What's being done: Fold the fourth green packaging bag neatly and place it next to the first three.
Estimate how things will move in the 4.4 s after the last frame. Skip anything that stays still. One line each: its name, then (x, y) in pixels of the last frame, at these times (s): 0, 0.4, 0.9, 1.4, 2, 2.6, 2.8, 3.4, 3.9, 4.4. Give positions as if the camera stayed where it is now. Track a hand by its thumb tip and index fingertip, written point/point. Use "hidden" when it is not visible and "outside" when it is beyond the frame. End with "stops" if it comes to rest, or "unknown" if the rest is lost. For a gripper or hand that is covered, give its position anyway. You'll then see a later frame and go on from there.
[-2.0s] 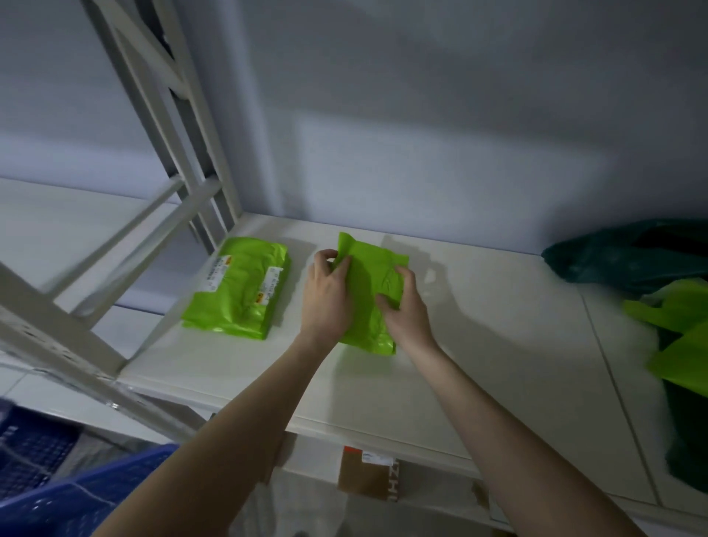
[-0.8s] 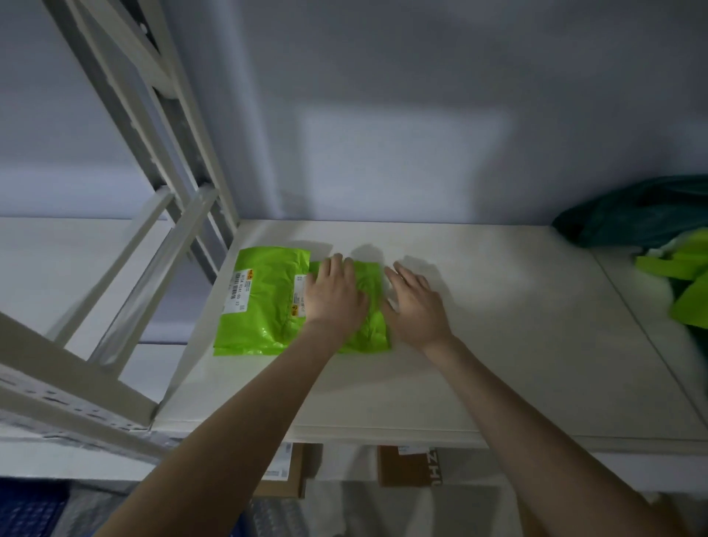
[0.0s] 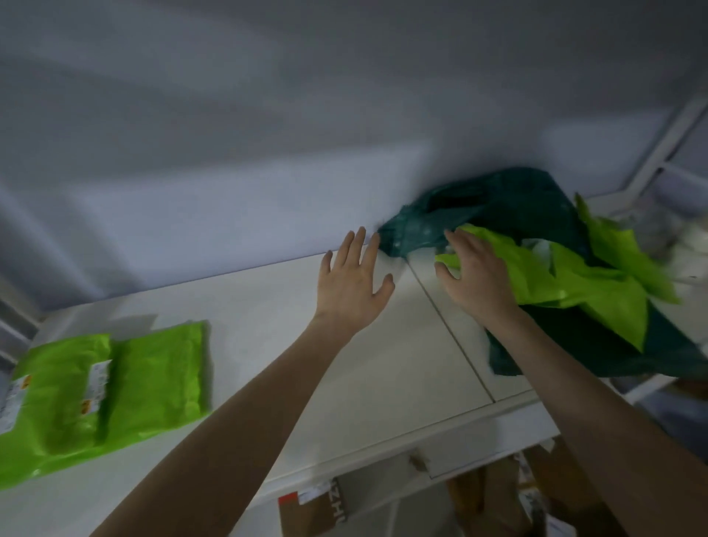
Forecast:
lime green mailer bag with pale flap: (507, 268) (507, 268) (480, 277) (470, 267) (394, 263) (351, 281) (354, 279) (350, 291) (355, 304) (358, 304)
left hand: (388, 271)/(372, 228) (464, 269)/(446, 232) (499, 262)/(473, 240) (465, 266)/(457, 241) (386, 251)/(374, 241) (303, 285)/(294, 250) (296, 288)/(289, 252) (315, 273)/(317, 272) (329, 268)/(336, 259) (317, 270)/(314, 285)
right hand: (439, 263)/(448, 229) (515, 257)/(527, 231) (519, 255)/(520, 252) (519, 253)/(516, 255) (442, 259)/(426, 251) (392, 244)/(393, 258) (401, 239)/(400, 253) (397, 246)/(394, 249) (338, 253)/(347, 227) (354, 234)/(379, 247)

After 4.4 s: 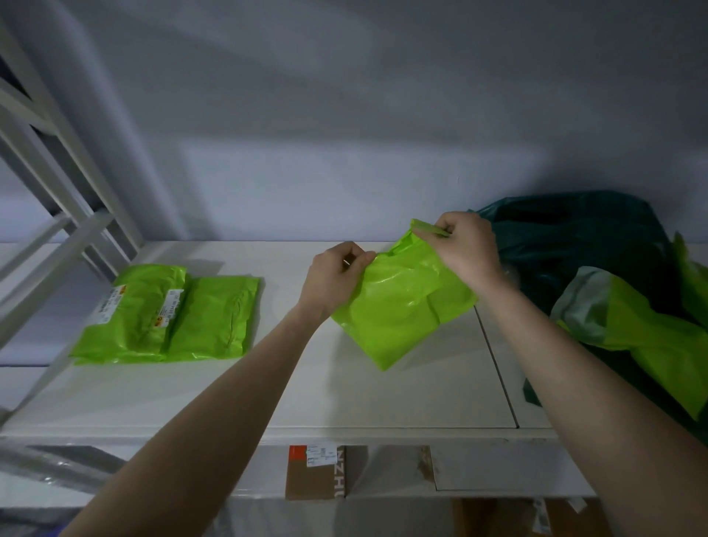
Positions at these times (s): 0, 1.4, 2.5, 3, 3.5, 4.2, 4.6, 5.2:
lime green mailer bag with pale flap: (403, 296) (403, 291) (383, 289) (384, 308) (382, 318) (380, 323) (374, 318) (373, 319)
left hand: (371, 252)/(364, 265) (387, 259)/(381, 266) (358, 272)/(354, 266) (353, 306)/(329, 281) (375, 312)/(366, 295) (379, 331)/(367, 300) (372, 334)/(373, 310) (370, 340)/(372, 310)
right hand: (414, 225)/(435, 243) (429, 207)/(428, 217) (404, 270)/(406, 270) (401, 310)/(417, 299) (413, 321)/(412, 300) (404, 337)/(414, 298) (374, 329)/(375, 310) (376, 339)/(380, 320)

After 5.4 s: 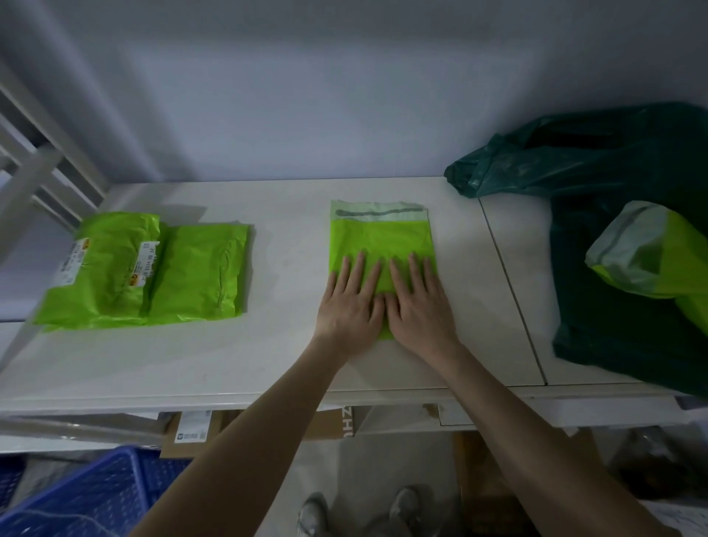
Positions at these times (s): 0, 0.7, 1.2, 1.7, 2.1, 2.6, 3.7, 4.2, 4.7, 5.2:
lime green mailer bag with pale flap: (382, 270) (383, 292) (383, 293) (383, 293) (385, 289) (385, 291) (392, 268) (390, 274) (393, 287) (391, 288)
left hand: (382, 295)/(378, 258) (369, 243)/(363, 228) (369, 255)/(365, 225) (373, 253)/(344, 220) (359, 252)/(345, 212) (348, 275)/(326, 249) (349, 262)/(350, 254) (332, 239)/(340, 251) (346, 278)/(355, 248) (348, 249)/(340, 228)
right hand: (386, 294)/(395, 269) (399, 254)/(404, 228) (375, 252)/(381, 227) (378, 251)/(411, 223) (407, 237)/(421, 207) (419, 290)/(450, 263) (427, 266)/(428, 255) (455, 221)/(430, 246) (428, 254)/(446, 246) (419, 271)/(436, 256)

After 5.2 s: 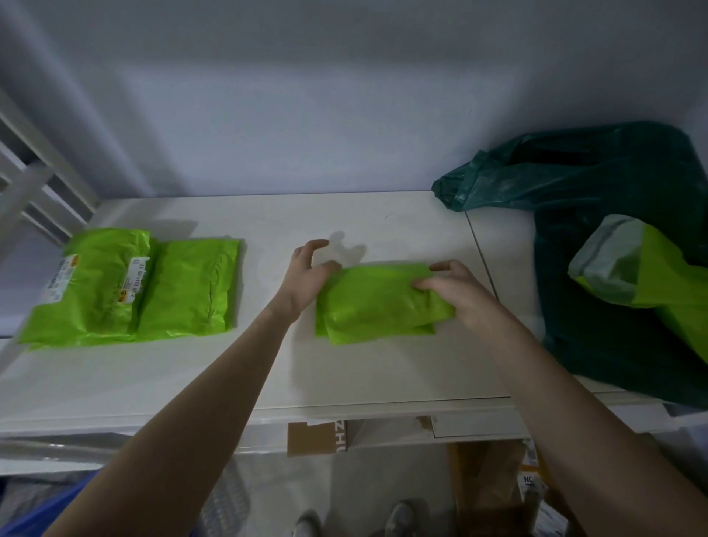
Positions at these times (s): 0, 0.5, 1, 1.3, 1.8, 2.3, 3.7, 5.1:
left hand: (337, 263)/(330, 242) (321, 255)/(326, 285) (325, 265)/(324, 276) (324, 276)/(319, 288) (325, 275)/(312, 287) (325, 280)/(313, 290) (322, 286)/(328, 263) (352, 285)/(338, 257)
right hand: (407, 283)/(424, 269) (408, 262)/(425, 255) (408, 274)/(414, 291) (410, 283)/(425, 301) (412, 284)/(424, 297) (411, 288)/(425, 295) (419, 294)/(426, 257) (389, 286)/(405, 259)

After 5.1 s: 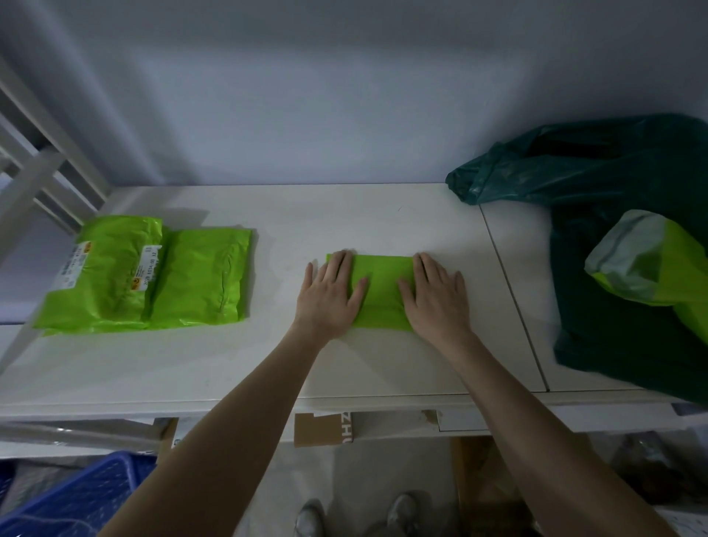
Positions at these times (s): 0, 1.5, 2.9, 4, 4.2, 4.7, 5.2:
lime green mailer bag with pale flap: (381, 291) (374, 295) (380, 296) (316, 258) (279, 257) (191, 264) (183, 273)
left hand: (365, 277)/(351, 249) (330, 337)/(338, 301) (341, 321)/(334, 313) (272, 218)/(259, 201) (243, 215)/(231, 206) (161, 226)/(133, 201) (152, 262)/(159, 241)
right hand: (402, 279)/(418, 252) (344, 337)/(351, 319) (422, 337)/(438, 321) (363, 240)/(365, 230) (311, 250)/(313, 249) (233, 266)/(243, 227) (224, 277)/(237, 250)

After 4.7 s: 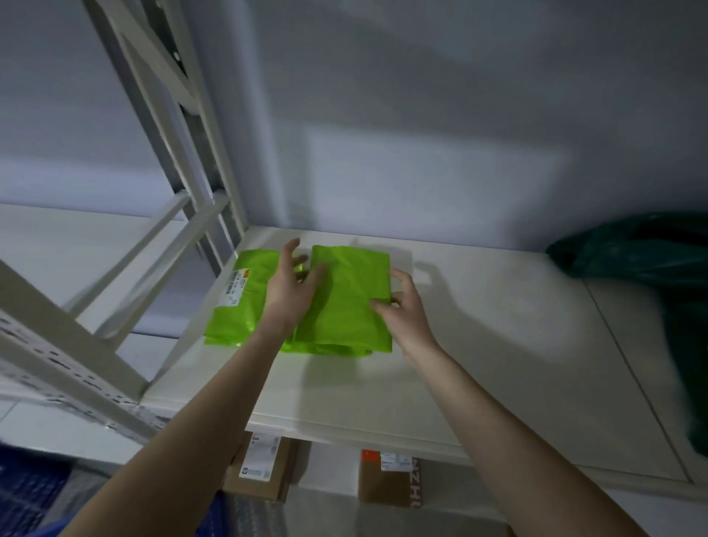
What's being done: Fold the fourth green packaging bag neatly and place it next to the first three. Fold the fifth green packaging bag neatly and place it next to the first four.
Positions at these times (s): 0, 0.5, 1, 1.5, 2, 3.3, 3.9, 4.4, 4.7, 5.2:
lime green mailer bag with pale flap: (345, 299) (327, 305) (333, 309) (343, 312) stops
crumpled lime green mailer bag: outside outside outside outside outside outside outside (699, 278) (639, 294) (651, 281)
left hand: (321, 264)/(298, 241) (305, 293)/(304, 276) (329, 303)/(318, 282) (373, 289)/(361, 252) (543, 277)/(527, 233) outside outside (577, 237)/(574, 202) (504, 235)/(499, 254) (517, 245)/(513, 260)
right hand: (370, 305)/(383, 272) (353, 313)/(363, 291) (347, 308)/(352, 287) (404, 290)/(405, 260) (595, 285)/(602, 249) outside outside (618, 277)/(621, 290) (617, 264)/(612, 277) (643, 262)/(635, 270)

